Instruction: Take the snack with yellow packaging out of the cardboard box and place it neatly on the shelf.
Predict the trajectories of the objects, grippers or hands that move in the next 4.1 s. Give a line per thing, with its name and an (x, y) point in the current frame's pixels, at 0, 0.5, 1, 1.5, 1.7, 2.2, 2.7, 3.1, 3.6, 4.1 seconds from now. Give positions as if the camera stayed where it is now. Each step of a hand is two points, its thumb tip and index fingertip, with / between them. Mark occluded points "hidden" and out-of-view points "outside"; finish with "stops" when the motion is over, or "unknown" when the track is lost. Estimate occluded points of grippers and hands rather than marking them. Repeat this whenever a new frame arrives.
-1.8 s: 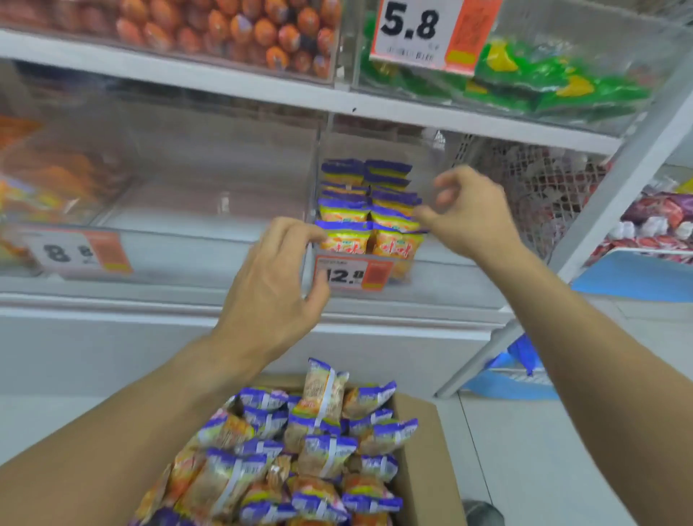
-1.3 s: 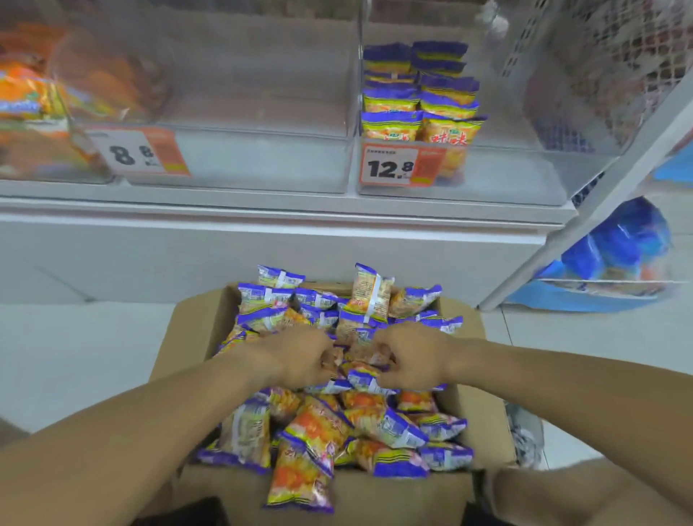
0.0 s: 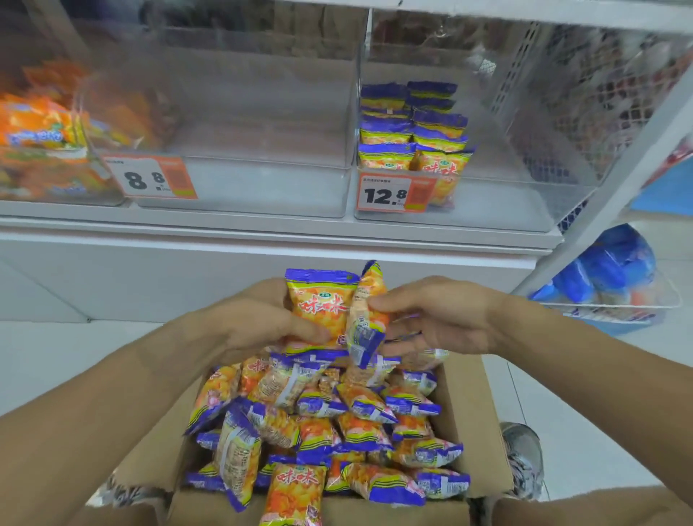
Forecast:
yellow snack packet with blue edges: (321, 310) (351, 199) (418, 107) (409, 150) (408, 153) (402, 162) (393, 157) stops
yellow snack packet with blue edges: (367, 314) (462, 162) (469, 143) (456, 161) (449, 168) (442, 179) (447, 175) stops
yellow snack packet with blue edges: hidden hidden hidden hidden hidden hidden hidden (327, 390) (334, 393) (348, 362)
yellow snack packet with blue edges: hidden hidden hidden hidden hidden hidden hidden (369, 392) (359, 382) (376, 358)
left hand: (332, 349)/(331, 320) (364, 201)/(354, 182) (414, 120)/(415, 77) (407, 142)/(395, 136) (404, 139)/(399, 127) (387, 143)/(385, 153) (372, 252)/(378, 242) (321, 397)/(324, 371) (331, 374)/(336, 366) (344, 342)/(355, 339)
right hand: (367, 310)/(362, 316) (440, 156)/(463, 150) (460, 159)/(479, 135) (466, 151)/(467, 145) (459, 160)/(459, 154) (455, 173)/(454, 176) (406, 256)/(399, 246) (365, 395)/(366, 375) (340, 358)/(347, 361) (363, 318)/(369, 330)

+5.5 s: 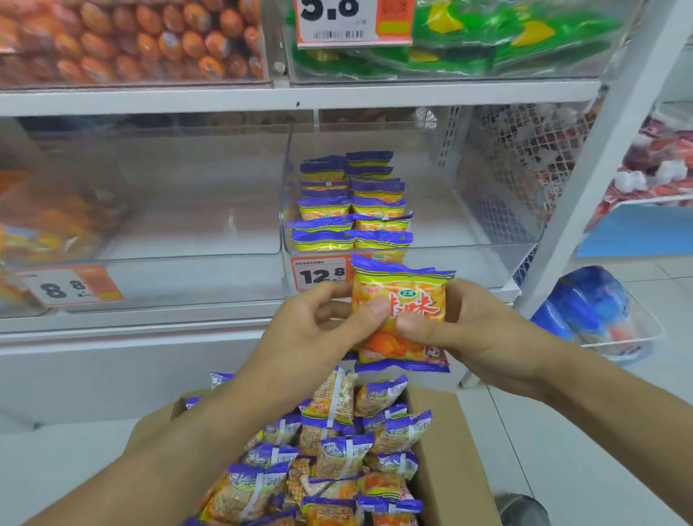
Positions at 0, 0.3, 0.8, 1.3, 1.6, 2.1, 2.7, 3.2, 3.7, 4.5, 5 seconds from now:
yellow snack packet with blue edges: (374, 269) (413, 230) hidden hidden hidden hidden hidden hidden hidden hidden hidden
yellow snack packet with blue edges: (403, 318) (442, 197) (420, 183) (417, 179) (414, 179) (415, 179) (407, 174) stops
yellow snack packet with blue edges: outside outside outside outside outside outside outside outside outside (121, 368) (198, 303)
yellow snack packet with blue edges: outside outside outside outside outside outside outside outside outside (254, 348) (280, 282)
left hand: (382, 309)/(383, 292) (382, 274)/(338, 188) (343, 267)/(286, 175) (349, 261)/(291, 171) (348, 259)/(289, 169) (347, 259)/(286, 172) (319, 373)/(317, 367) outside/(254, 462) outside (189, 336)/(202, 320) (222, 305)/(238, 281)
right hand: (393, 325)/(378, 292) (435, 207)/(431, 194) (409, 190)/(409, 190) (410, 192)/(424, 172) (414, 188)/(424, 173) (415, 194)/(430, 187) (354, 373)/(354, 365) outside/(332, 514) outside (260, 359)/(253, 352) (289, 282)/(263, 276)

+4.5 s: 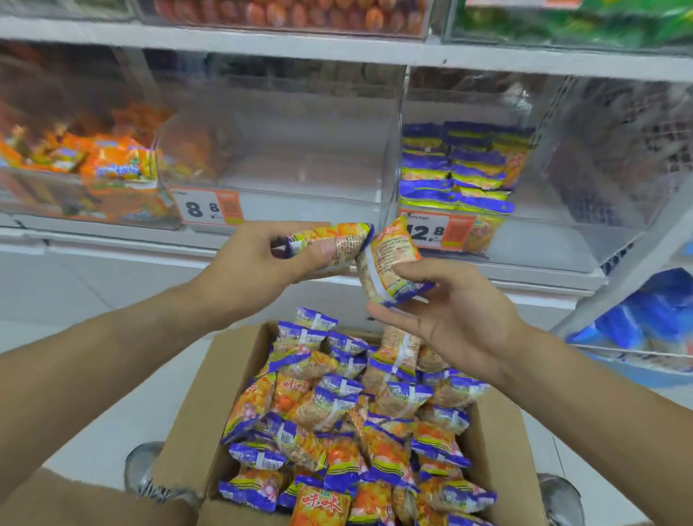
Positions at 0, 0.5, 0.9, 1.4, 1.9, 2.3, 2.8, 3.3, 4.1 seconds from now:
yellow snack packet with blue edges: (325, 245) (363, 242) (347, 258) (387, 265) (386, 272) (405, 262) (456, 231) (556, 165) (518, 192)
yellow snack packet with blue edges: (390, 264) (416, 182) (410, 214) (431, 185) (423, 178) (443, 170) (510, 107) (584, 116) (532, 148)
left hand: (336, 245)/(348, 234) (361, 226)/(362, 213) (375, 263)/(355, 225) (406, 234)/(384, 227) (404, 246)/(393, 215) (422, 239)/(403, 221) (475, 192)/(454, 180) (446, 213)/(408, 133) (438, 215)/(409, 139)
right hand: (393, 274)/(383, 269) (421, 216)/(398, 207) (399, 255)/(390, 235) (375, 273)/(407, 231) (405, 266)/(406, 231) (419, 258)/(417, 207) (465, 226)/(458, 191) (544, 165)/(556, 149) (525, 189)/(523, 174)

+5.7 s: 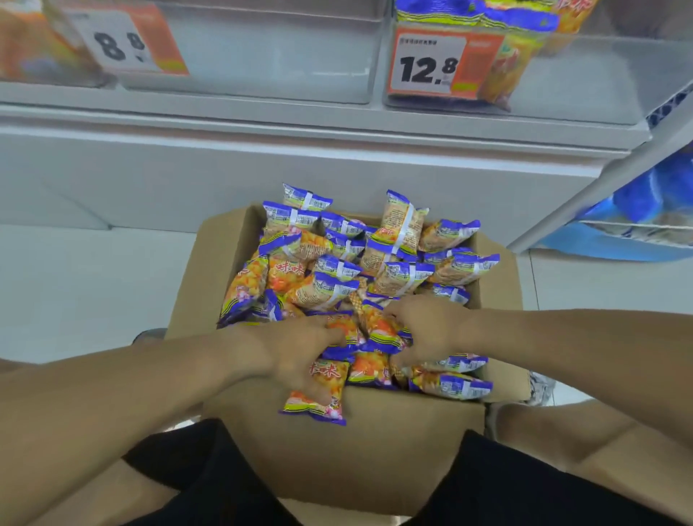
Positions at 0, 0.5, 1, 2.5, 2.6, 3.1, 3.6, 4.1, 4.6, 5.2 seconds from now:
yellow snack packet with blue edges: hidden hidden (297, 352) (415, 162) (420, 143) outside (577, 2) outside outside outside
yellow snack packet with blue edges: (381, 325) (384, 343) (371, 327) (455, 163) (460, 157) outside (558, 57) (556, 62) (562, 50) (562, 50)
yellow snack packet with blue edges: hidden hidden hidden hidden hidden hidden hidden hidden (485, 251) (446, 288)
yellow snack packet with blue edges: hidden hidden hidden hidden hidden hidden hidden hidden (416, 266) (408, 288)
right hand: (391, 365)/(389, 316) (379, 347)/(367, 324) (365, 337)/(364, 300) (470, 131)/(444, 130) (471, 151)/(458, 121) outside (556, 62)/outside (580, 33)/outside (445, 201)/(449, 195) (458, 295)/(450, 280)

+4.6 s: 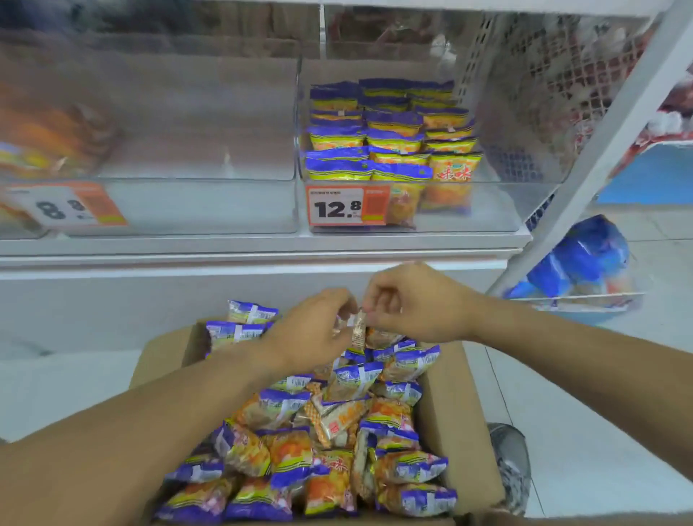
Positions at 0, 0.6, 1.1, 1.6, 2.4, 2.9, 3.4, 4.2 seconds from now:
yellow snack packet with blue edges: (409, 363) (390, 395) (399, 382) (397, 305) (455, 186) (446, 202) stops
yellow snack packet with blue edges: (353, 382) (353, 400) (344, 380) (342, 297) (378, 219) (382, 217) (442, 202) (480, 114)
left hand: (350, 326)/(354, 314) (358, 402)/(351, 393) (341, 363)/(342, 365) (353, 312)/(316, 272) (386, 244)/(361, 204) (400, 250)/(367, 203) (455, 224)/(416, 175) (446, 124)/(446, 90)
right hand: (367, 319)/(370, 313) (403, 400)/(393, 384) (375, 364)/(381, 364) (399, 292)/(384, 280) (445, 179)/(460, 167) (448, 171)/(459, 182) (453, 192)/(445, 153) (483, 106)/(495, 103)

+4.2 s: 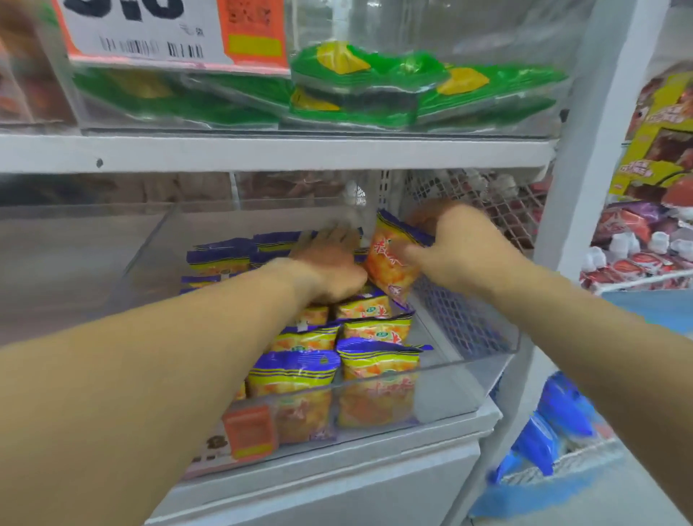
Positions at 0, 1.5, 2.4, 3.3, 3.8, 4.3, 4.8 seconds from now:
yellow snack packet with blue edges: (394, 255) (376, 250) stops
left hand: (364, 263)/(359, 227) (359, 269)/(346, 257) outside outside outside outside outside
right hand: (396, 246)/(409, 240) (381, 246)/(371, 244) outside outside outside outside outside

